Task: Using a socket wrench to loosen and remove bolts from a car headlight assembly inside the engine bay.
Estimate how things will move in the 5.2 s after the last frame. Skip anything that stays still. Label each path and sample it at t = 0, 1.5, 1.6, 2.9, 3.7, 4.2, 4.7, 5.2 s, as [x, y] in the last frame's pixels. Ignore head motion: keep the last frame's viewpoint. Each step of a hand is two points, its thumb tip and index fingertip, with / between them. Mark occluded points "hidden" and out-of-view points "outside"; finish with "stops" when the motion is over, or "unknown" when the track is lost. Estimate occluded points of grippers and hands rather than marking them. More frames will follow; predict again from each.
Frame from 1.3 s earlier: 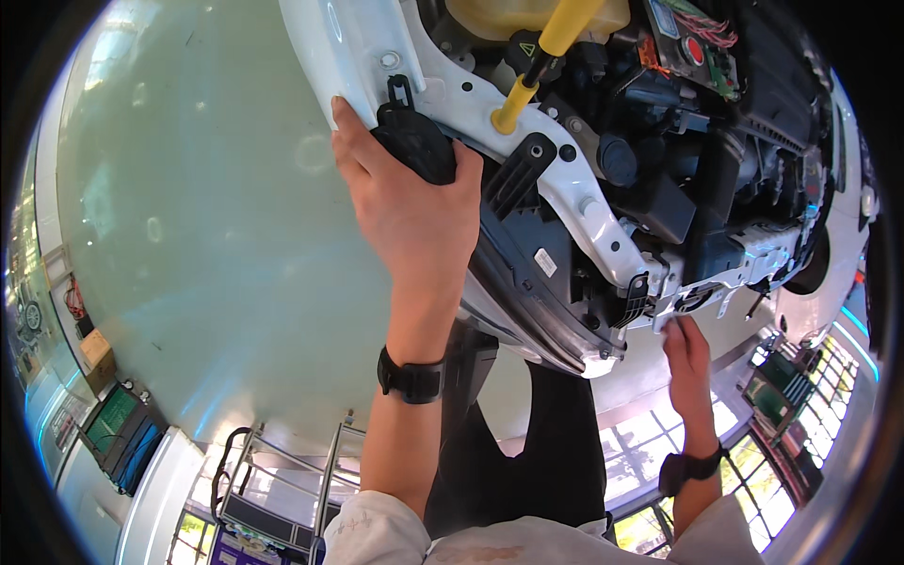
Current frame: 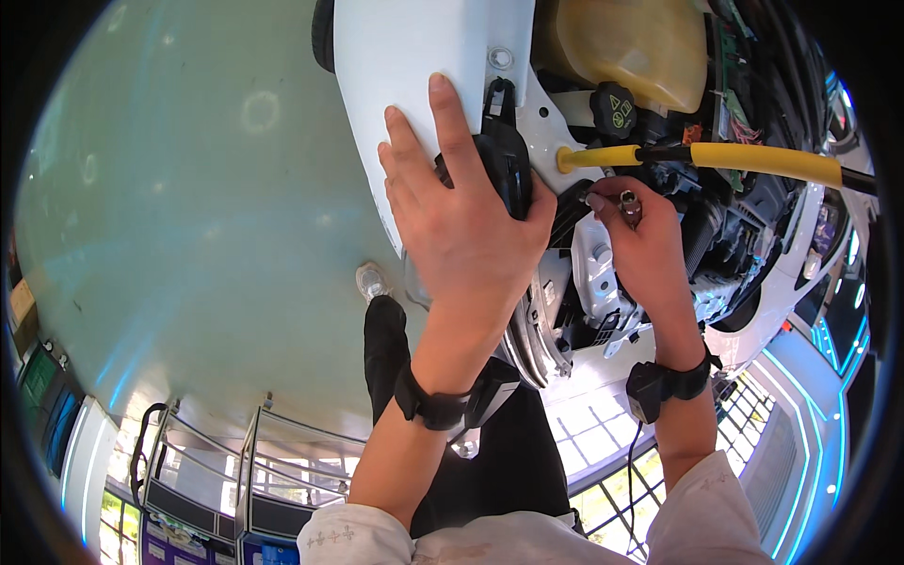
chrome socket wrench: [629, 206] [632, 203] [635, 198] [688, 238] [691, 233] [696, 281] [699, 262] [683, 250]
left hand: [515, 171]/[432, 79] [527, 202]/[452, 130] [539, 239]/[481, 180] [599, 186]/[637, 167] [606, 179]/[642, 168] [616, 202]/[657, 204] [607, 209]/[650, 198] [597, 200]/[634, 174]
right hand: [597, 197]/[597, 188] [648, 213]/[627, 177] [648, 211]/[629, 175] [712, 262]/[703, 237] [716, 253]/[713, 226] [741, 317]/[734, 287] [736, 292]/[738, 272] [703, 279]/[707, 260]

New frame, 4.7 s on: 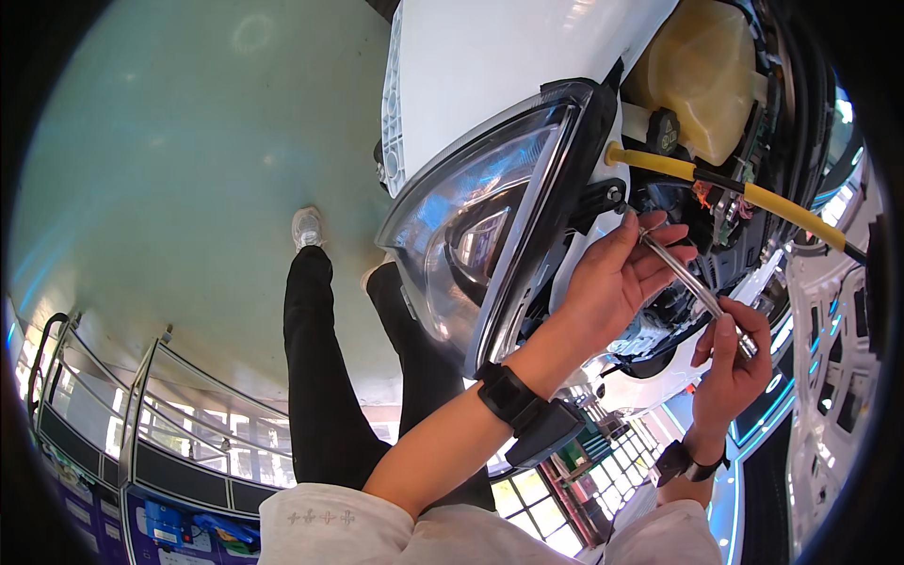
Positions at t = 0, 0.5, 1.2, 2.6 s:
chrome socket wrench: [692, 284] [690, 266] [688, 257] [700, 258]
left hand: [625, 213]/[660, 218] [621, 202]/[654, 194] [617, 203]/[650, 189] [645, 189]/[671, 198]
right hand: [718, 317]/[720, 302] [710, 292]/[713, 279] [699, 271]/[699, 261] [723, 263]/[725, 251]

